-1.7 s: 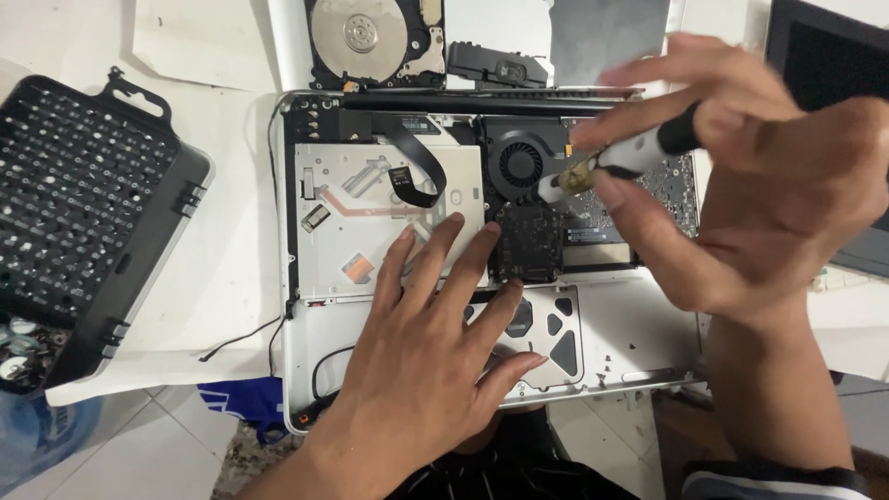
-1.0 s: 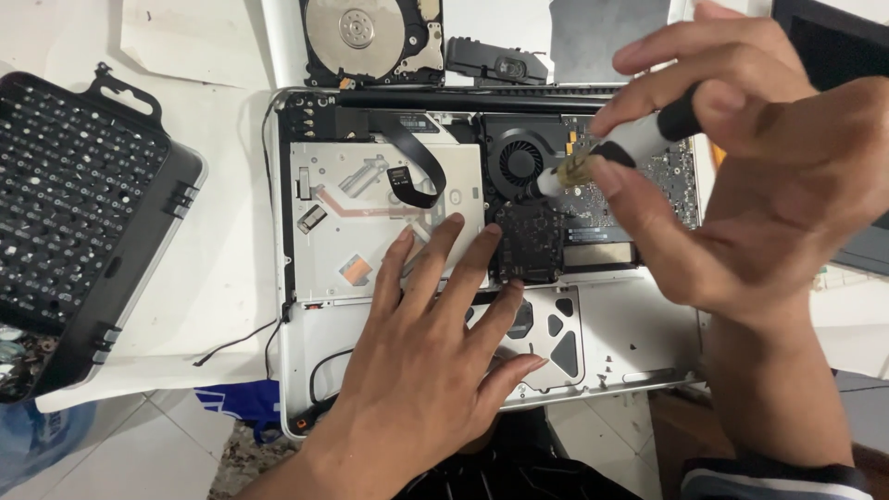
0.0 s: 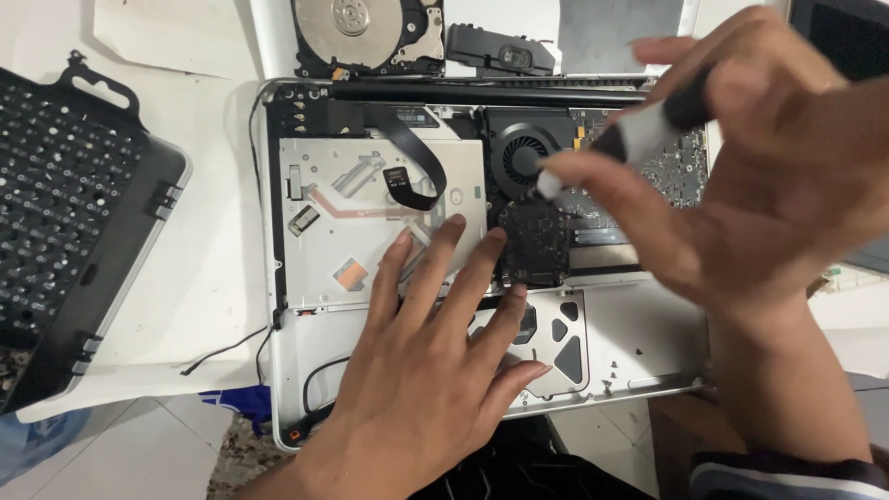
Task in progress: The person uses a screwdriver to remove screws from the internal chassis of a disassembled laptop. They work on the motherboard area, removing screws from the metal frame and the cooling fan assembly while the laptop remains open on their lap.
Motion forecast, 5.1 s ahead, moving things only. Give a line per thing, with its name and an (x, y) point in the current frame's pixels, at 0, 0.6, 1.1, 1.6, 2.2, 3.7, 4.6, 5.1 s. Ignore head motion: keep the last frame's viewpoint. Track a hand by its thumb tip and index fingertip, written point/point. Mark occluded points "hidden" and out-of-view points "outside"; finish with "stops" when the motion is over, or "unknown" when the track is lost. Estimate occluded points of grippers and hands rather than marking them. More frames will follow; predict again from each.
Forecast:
white and black screwdriver: (625, 139) (631, 150) (625, 151) (615, 151) (618, 149) (812, 273) (784, 352) (804, 375)
left hand: (545, 370)/(517, 298) (544, 373)/(517, 298) (543, 369)/(517, 298) (543, 368)/(515, 298) (540, 366)/(516, 297) (536, 313)/(490, 189) (605, 435)/(607, 315) (611, 374)/(623, 344)
right hand: (560, 162)/(781, 79) (570, 161)/(743, 86) (566, 166)/(733, 97) (578, 170)/(739, 94) (556, 175)/(735, 131) (823, 251)/outside (775, 343)/outside (801, 369)/outside

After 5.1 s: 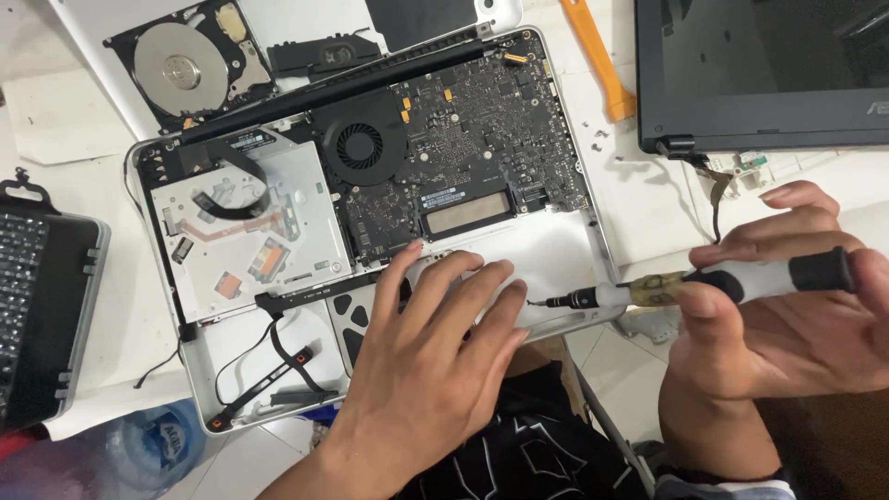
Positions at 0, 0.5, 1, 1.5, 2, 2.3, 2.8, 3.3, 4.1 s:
white and black screwdriver: (692, 286) (698, 287) (714, 271) (671, 332) (652, 330) (651, 328) (659, 321) (678, 339) (696, 346)
left hand: (520, 327)/(516, 294) (507, 307)/(510, 309) (485, 302)/(496, 288) (456, 335)/(475, 314) (462, 335)/(481, 310) (466, 329)/(479, 317) (471, 317)/(486, 311) (475, 319)/(478, 326) (495, 330)/(478, 337)
right hand: (703, 280)/(865, 268) (715, 279)/(877, 261) (726, 260)/(780, 258) (671, 338)/(805, 330) (647, 314)/(655, 316) (666, 322)/(661, 340) (694, 308)/(704, 332) (703, 332)/(712, 334) (756, 345)/(745, 357)

